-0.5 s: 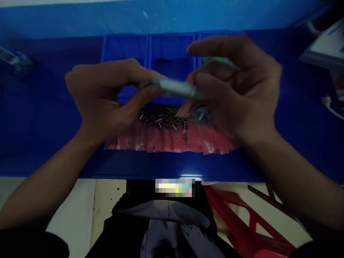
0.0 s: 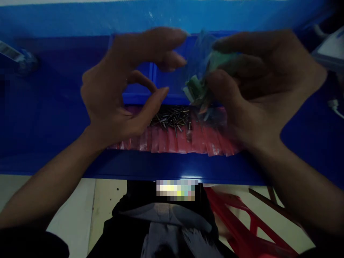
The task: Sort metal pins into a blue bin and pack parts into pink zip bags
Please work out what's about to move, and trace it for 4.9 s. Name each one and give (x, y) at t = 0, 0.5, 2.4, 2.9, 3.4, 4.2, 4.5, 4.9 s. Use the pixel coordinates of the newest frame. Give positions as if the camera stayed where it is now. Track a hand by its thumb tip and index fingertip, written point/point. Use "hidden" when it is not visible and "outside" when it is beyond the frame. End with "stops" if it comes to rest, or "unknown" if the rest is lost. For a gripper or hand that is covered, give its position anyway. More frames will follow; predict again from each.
green zip bag of parts: (202, 72) (183, 84) (222, 49) stops
green zip bag of parts: (212, 117) hidden (186, 109) (213, 76) (180, 75) (223, 76) stops
left hand: (167, 100)/(196, 43) (176, 100)/(180, 57) (175, 111)/(186, 97) (168, 93)/(181, 64) (163, 64)/(165, 67) (152, 65)/(166, 43) (152, 65)/(162, 50) (160, 88)/(167, 82)

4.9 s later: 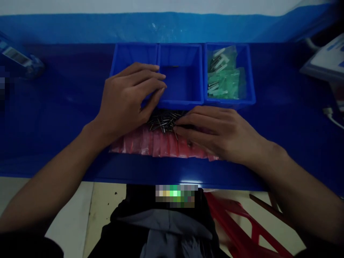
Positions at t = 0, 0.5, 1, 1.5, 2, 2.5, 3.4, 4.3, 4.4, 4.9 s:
metal pin: (175, 128) (201, 96) (178, 67) stops
metal pin: hidden hidden (179, 130) (193, 113) (162, 85) hidden hidden hidden hidden hidden
metal pin: hidden hidden hidden hidden (171, 127) (176, 77) stops
left hand: (163, 95)/(169, 88) (156, 89)/(165, 81) (157, 91)/(164, 85) (157, 89)/(162, 85) (157, 89)/(163, 85) (158, 90)/(162, 85) (158, 90)/(163, 86) (158, 90)/(163, 85) (158, 89)/(162, 86) (159, 87)/(161, 84)
right hand: (185, 135)/(177, 133) (210, 94)/(205, 89) (191, 137)/(180, 136) (200, 111)/(196, 103) (185, 133)/(174, 131) (184, 132)/(177, 131) (183, 134)/(171, 134) (191, 123)/(177, 108) (183, 134)/(170, 127) (192, 121)/(180, 122)

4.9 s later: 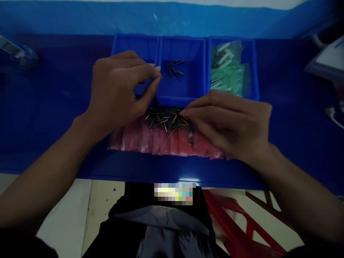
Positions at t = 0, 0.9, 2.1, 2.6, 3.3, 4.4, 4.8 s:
metal pin: (181, 115) (168, 84) (168, 84) (168, 84) (168, 84) hidden hidden
left hand: (160, 82)/(162, 80) (153, 102)/(165, 87) stops
right hand: (194, 118)/(181, 120) (188, 125)/(180, 123) (191, 121)/(181, 121) (200, 113)/(191, 81) (192, 123)/(178, 123) (188, 126)/(178, 126) (203, 107)/(191, 96)

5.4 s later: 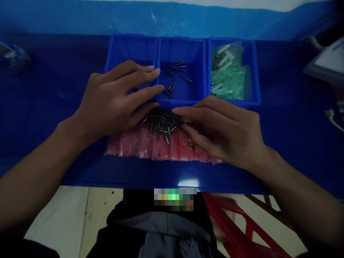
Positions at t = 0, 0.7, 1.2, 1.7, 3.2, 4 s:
metal pin: hidden hidden (184, 127) (183, 95) stops
right hand: (190, 128)/(176, 116) (187, 135)/(173, 128) (188, 126)/(181, 122) (205, 118)/(188, 103) (185, 134)/(171, 130) (203, 113)/(195, 97)

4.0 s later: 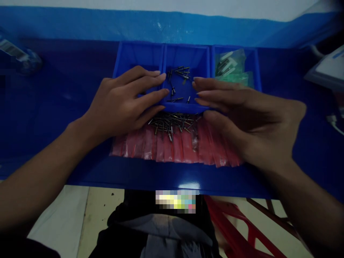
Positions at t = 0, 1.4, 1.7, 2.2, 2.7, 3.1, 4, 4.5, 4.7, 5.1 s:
metal pin: hidden hidden hidden hidden (177, 134) (189, 92) (177, 89) hidden hidden hidden
left hand: (159, 110)/(170, 93) (158, 109)/(171, 94) (158, 109)/(170, 93) (157, 109)/(170, 93) (158, 109)/(170, 93) (158, 109)/(171, 93) (158, 108)/(171, 93) (158, 109)/(170, 92) (158, 109)/(170, 93) (157, 111)/(170, 101)
right hand: (208, 116)/(201, 101) (188, 142)/(176, 138) (185, 146)/(175, 143) (186, 142)/(177, 142) (190, 140)/(182, 139) (214, 111)/(203, 109) (204, 122)/(194, 122) (201, 128)/(187, 125) (192, 135)/(180, 131) (192, 137)/(181, 132)

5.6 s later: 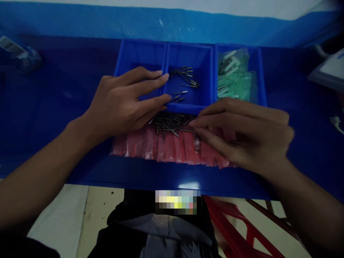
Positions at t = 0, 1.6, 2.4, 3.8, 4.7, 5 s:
metal pin: (187, 130) (177, 84) stops
metal pin: hidden (201, 112) (198, 99) stops
metal pin: hidden hidden hidden hidden (183, 127) (192, 121)
right hand: (198, 130)/(190, 128) (220, 101)/(210, 106) (192, 135)/(180, 130) (189, 140)/(183, 138) (198, 132)/(185, 134) (205, 119)/(199, 113)

